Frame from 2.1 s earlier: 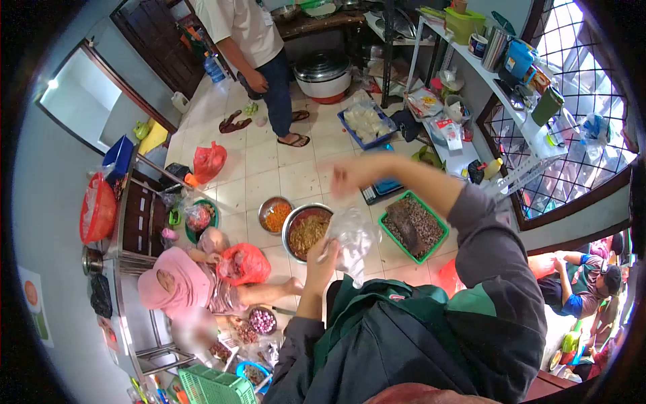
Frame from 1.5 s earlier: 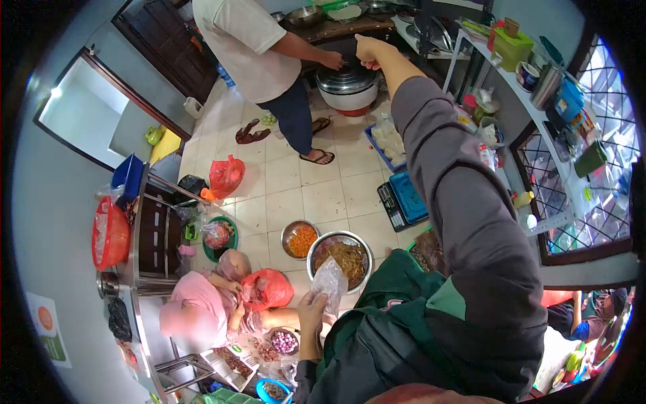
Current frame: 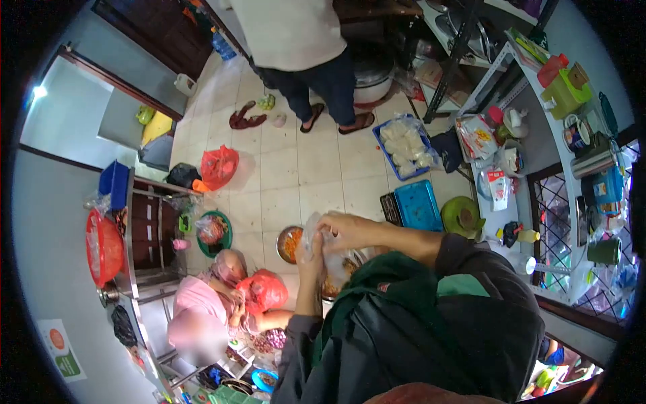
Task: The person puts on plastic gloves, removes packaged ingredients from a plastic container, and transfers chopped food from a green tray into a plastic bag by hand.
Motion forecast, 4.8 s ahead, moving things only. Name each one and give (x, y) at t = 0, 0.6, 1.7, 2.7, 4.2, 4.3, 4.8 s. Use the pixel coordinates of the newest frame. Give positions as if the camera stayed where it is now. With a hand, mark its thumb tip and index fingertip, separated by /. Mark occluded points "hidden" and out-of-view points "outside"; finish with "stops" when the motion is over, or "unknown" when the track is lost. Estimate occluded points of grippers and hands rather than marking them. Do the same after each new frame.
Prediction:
left hand: (317, 233)/(317, 225) (292, 328)/(292, 322) (405, 354)/(414, 343) (444, 361)/(439, 358) (455, 378)/(456, 377) stops
right hand: (325, 244)/(318, 228) (324, 336)/(324, 324) (452, 350)/(439, 345) (444, 368)/(450, 358) (474, 352)/(444, 342) (475, 352)/(443, 342) (481, 342)/(453, 336)

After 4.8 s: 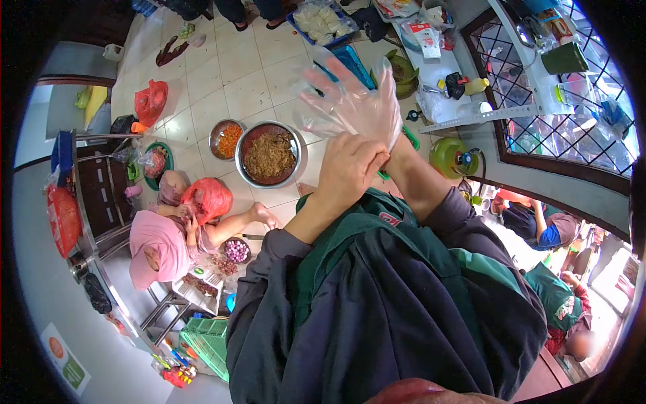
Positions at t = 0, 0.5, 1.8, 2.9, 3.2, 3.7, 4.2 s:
left hand: (384, 157)/(381, 151) (393, 189)/(388, 180) (330, 219)/(330, 209) (374, 190)/(375, 183) (367, 185)/(368, 178) (333, 176)/(331, 168) (334, 180)/(324, 169)
right hand: (385, 65)/(330, 59) (367, 106)/(337, 102) (398, 253)/(404, 247) (406, 256)/(406, 255) (390, 260)/(392, 258) (402, 214)/(402, 208) (415, 188)/(416, 180)

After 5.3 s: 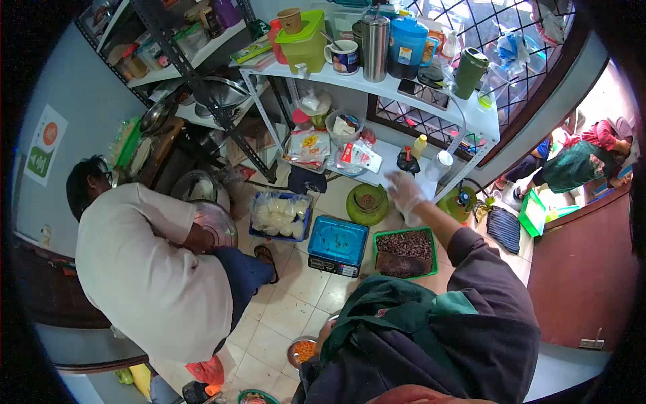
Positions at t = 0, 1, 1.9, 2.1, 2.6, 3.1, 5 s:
right hand: (391, 192)/(385, 181) (365, 93)/(362, 87) (352, 125)/(354, 125) (351, 125)/(354, 126) (352, 127)/(354, 124) (356, 128)/(357, 125) (351, 109)/(353, 104)

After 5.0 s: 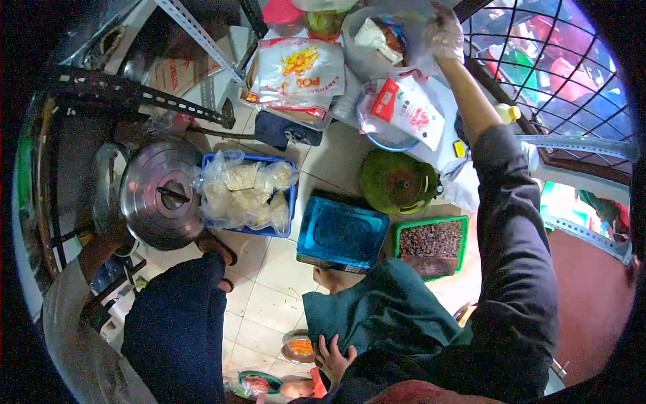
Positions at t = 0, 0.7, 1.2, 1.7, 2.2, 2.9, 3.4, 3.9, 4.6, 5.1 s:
round translucent plastic container: (382, 42) (382, 42) (382, 42) (383, 44) (397, 38) (360, 346) (330, 402) outside (462, 398) (504, 370)
large green and yellow seasoning pouch: hidden (452, 59) (378, 33) hidden hidden hidden hidden hidden outside hidden
left hand: (352, 348)/(336, 338) (344, 355)/(333, 345) (343, 349)/(332, 341) (346, 350)/(335, 342) (345, 350)/(334, 342) (350, 386)/(343, 355) outside outside outside outside/(473, 386)
right hand: (427, 17)/(432, 8) (486, 58)/(482, 52) (393, 44)/(401, 41) (391, 69)/(397, 65) (413, 63)/(416, 59) (445, 312)/(433, 277) outside/(351, 388) (382, 401)/(392, 377) unknown

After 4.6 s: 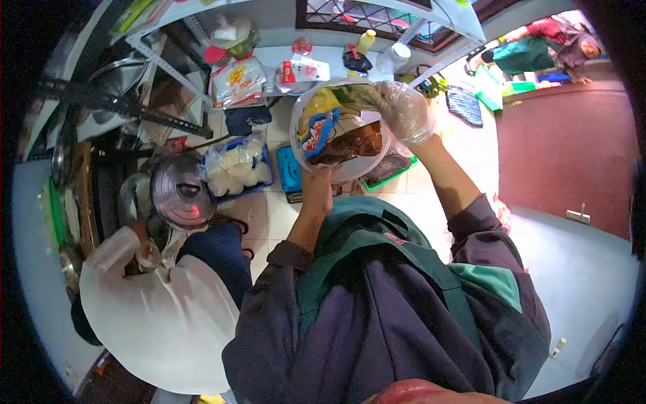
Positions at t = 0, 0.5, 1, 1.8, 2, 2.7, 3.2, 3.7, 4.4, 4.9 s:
round translucent plastic container: (341, 131) (387, 124) (455, 135) (456, 158) (464, 158) (477, 160) (462, 159) (466, 148) (446, 134) (363, 162)
large green and yellow seasoning pouch: (353, 99) (473, 97) (505, 135) (451, 178) (457, 176) (466, 187) (461, 181) (465, 168) (534, 111) (564, 101)
small folded green seasoning pouch: hidden hidden hidden hidden hidden hidden (485, 147) (490, 136) (447, 127) (368, 155)
left hand: (331, 167)/(324, 152) (369, 160)/(369, 142) (436, 162)/(434, 144) (433, 183)/(431, 172) (442, 179)/(440, 174) (458, 177)/(455, 167) (448, 180)/(446, 171) (455, 167)/(450, 153) (434, 155)/(432, 145) (356, 194)/(354, 184)
right hand: (372, 97)/(377, 95) (499, 95)/(494, 90) (516, 164)/(514, 152) (464, 136)/(460, 137) (456, 138)/(454, 138) (492, 146)/(489, 141) (500, 154)/(500, 149) (504, 140)/(503, 135) (549, 114)/(545, 108) (573, 101)/(572, 104)

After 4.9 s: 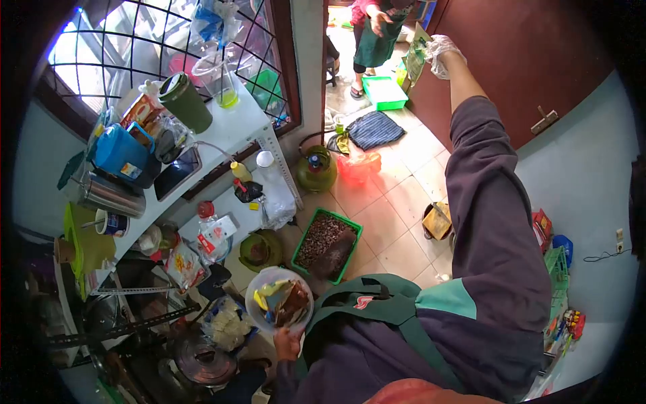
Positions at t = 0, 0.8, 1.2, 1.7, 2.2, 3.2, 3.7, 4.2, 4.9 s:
round translucent plastic container: (279, 301) (270, 327) (264, 319) (256, 305) (210, 267) (188, 227) (183, 229) stops
large green and yellow seasoning pouch: (416, 56) (396, 46) hidden hidden hidden hidden hidden hidden hidden
small folded green seasoning pouch: (280, 293) (263, 315) (256, 311) (248, 297) (201, 257) (186, 221) stops
left hand: (287, 330)/(285, 320) (286, 354)/(277, 344) (280, 342)/(277, 333) (266, 330)/(263, 324) (263, 343)/(260, 343) (310, 347)/(302, 353) (312, 348)/(303, 352) (293, 356)/(288, 355) (303, 332)/(297, 332)
right hand: (424, 43)/(426, 47) (397, 38)/(402, 37) (387, 61)/(390, 58) (271, 306)/(270, 299) (230, 281)/(230, 278) (190, 239)/(192, 233) (183, 233)/(186, 236) (291, 299)/(287, 291) (379, 266)/(380, 255)

